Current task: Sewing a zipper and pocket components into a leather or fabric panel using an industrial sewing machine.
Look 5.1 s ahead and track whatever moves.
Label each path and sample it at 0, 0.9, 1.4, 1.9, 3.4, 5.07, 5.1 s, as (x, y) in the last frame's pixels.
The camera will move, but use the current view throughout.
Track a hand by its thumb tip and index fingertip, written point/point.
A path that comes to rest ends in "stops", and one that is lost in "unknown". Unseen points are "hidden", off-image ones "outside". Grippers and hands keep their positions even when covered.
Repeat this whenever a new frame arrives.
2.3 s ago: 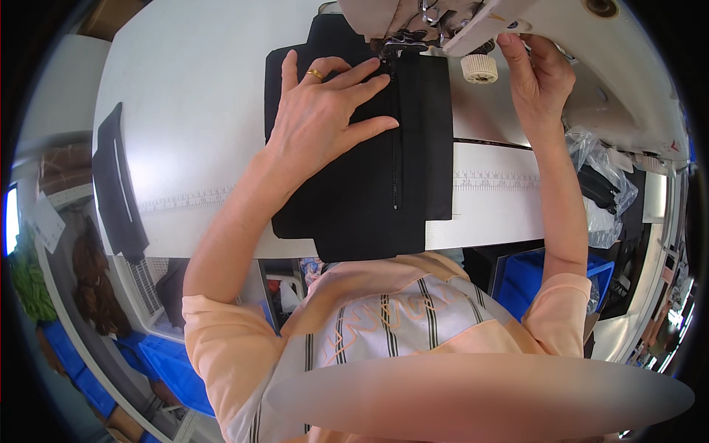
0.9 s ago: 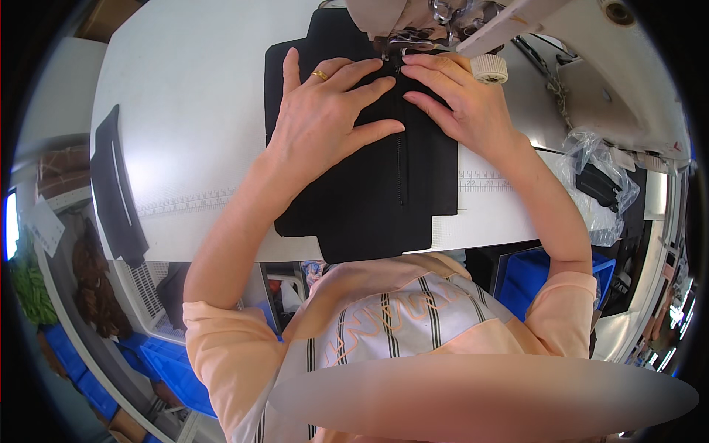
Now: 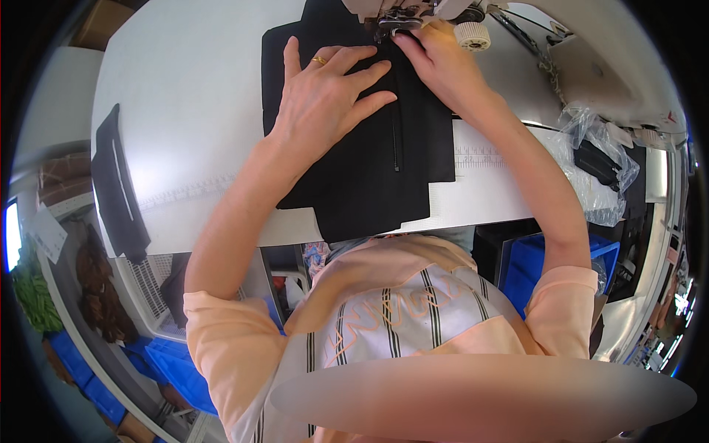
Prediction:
black fabric panel with zipper: (359, 116) (359, 112) (385, 108) (378, 117) (357, 118) stops
metal swing-away sewing guide: (403, 23) (410, 40) stops
left hand: (385, 97)/(382, 63) (391, 231)/(384, 175) (363, 130)/(382, 106) (365, 141)/(383, 119) (371, 214)/(384, 183) (383, 138)/(384, 98) (383, 137)/(384, 97)
right hand: (400, 45)/(398, 28) (414, 206)/(412, 191) (407, 178)/(402, 165) (407, 186)/(399, 174) (398, 235)/(400, 212) (418, 200)/(400, 171) (418, 199)/(400, 170)

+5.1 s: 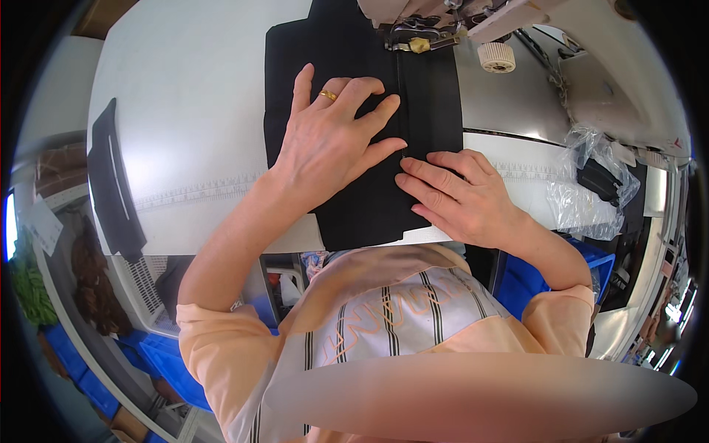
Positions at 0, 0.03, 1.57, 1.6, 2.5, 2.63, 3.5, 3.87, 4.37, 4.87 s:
black fabric panel with zipper: (363, 116) (363, 116) (348, 52) (348, 52) (339, 32) (341, 31) (341, 16) (338, 20) (331, 21) (357, 46)
metal swing-away sewing guide: (423, 44) (423, 44) (423, 44) (423, 44) (418, 31) (411, 29) stops
left hand: (389, 141)/(392, 100) (389, 140)/(392, 99) (388, 127)/(386, 91) (388, 123)/(386, 88) (389, 91)/(387, 64) (391, 96)/(390, 64) (387, 81)/(386, 51) (386, 84)/(389, 53) (385, 86)/(385, 54) (424, 90)/(436, 64)
right hand: (421, 205)/(405, 176) (421, 204)/(405, 175) (415, 113)/(404, 82) (415, 113)/(405, 85) (440, 66)/(422, 55) (421, 82)/(409, 57) unknown

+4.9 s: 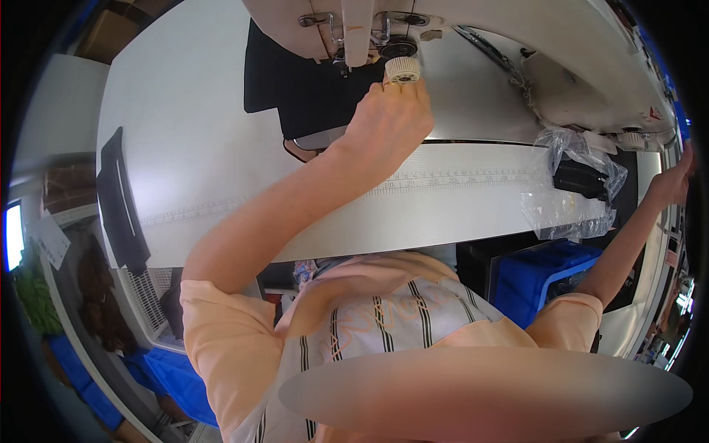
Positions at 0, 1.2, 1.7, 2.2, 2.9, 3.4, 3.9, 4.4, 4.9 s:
black fabric panel with zipper: (327, 80) (400, 85) (404, 75) (409, 78) (397, 82) (398, 126) (411, 117) (412, 115) (418, 110)
left hand: (391, 115)/(399, 89) (326, 109)/(346, 88) (351, 97)/(365, 77) (342, 105)/(356, 83) (331, 101)/(342, 85) (336, 173)/(348, 155) (360, 108)/(331, 130) (362, 109)/(333, 127) (338, 162)/(357, 142)

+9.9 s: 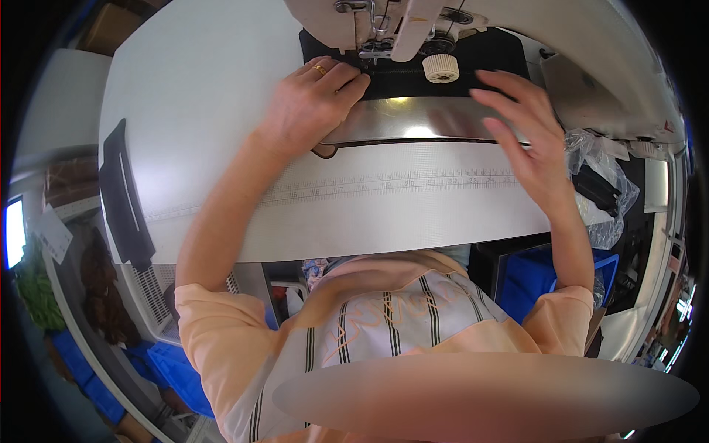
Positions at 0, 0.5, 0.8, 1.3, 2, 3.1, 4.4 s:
black fabric panel with zipper: (415, 66) (417, 67) (416, 68) (419, 61) (430, 61) (427, 155) (428, 151)
left hand: (352, 97)/(366, 77) (355, 101)/(366, 84) (354, 99)/(368, 82) (354, 89)/(370, 74) (350, 84)/(369, 67) (365, 112)/(364, 80) (381, 128)/(379, 84)
right hand: (519, 117)/(514, 94) (409, 95)/(381, 73) (407, 96)/(382, 73) (410, 88)/(383, 67) (497, 37)/(497, 29) (485, 164)/(499, 182) (398, 103)/(407, 53)

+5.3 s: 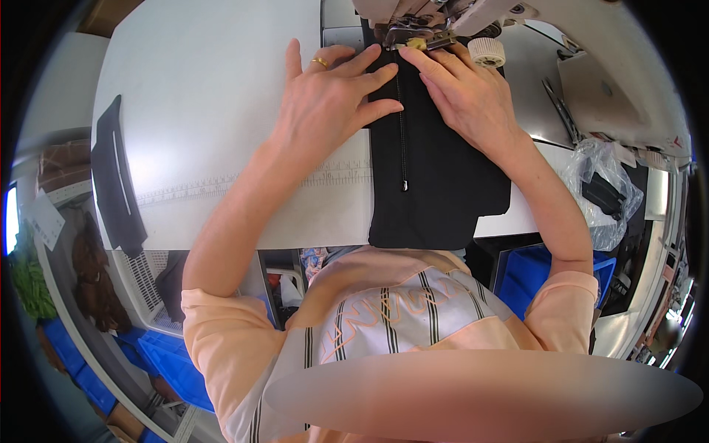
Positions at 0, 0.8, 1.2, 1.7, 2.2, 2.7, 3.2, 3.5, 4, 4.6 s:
left hand: (394, 109)/(387, 71) (387, 223)/(404, 191) (419, 174)/(397, 170) (374, 217)/(407, 189) (371, 216)/(398, 189) (362, 211)/(378, 187) (365, 216)/(383, 194) (363, 217)/(383, 199) (364, 213)/(378, 194) (375, 134)/(384, 110)
right hand: (429, 81)/(408, 52) (446, 254)/(452, 241) (449, 196)/(447, 180) (462, 266)/(458, 253) (436, 181)/(407, 160) (413, 181)/(408, 167) (424, 174)/(408, 165) (432, 177)/(408, 171) (432, 187)/(411, 172) (425, 211)/(402, 189)

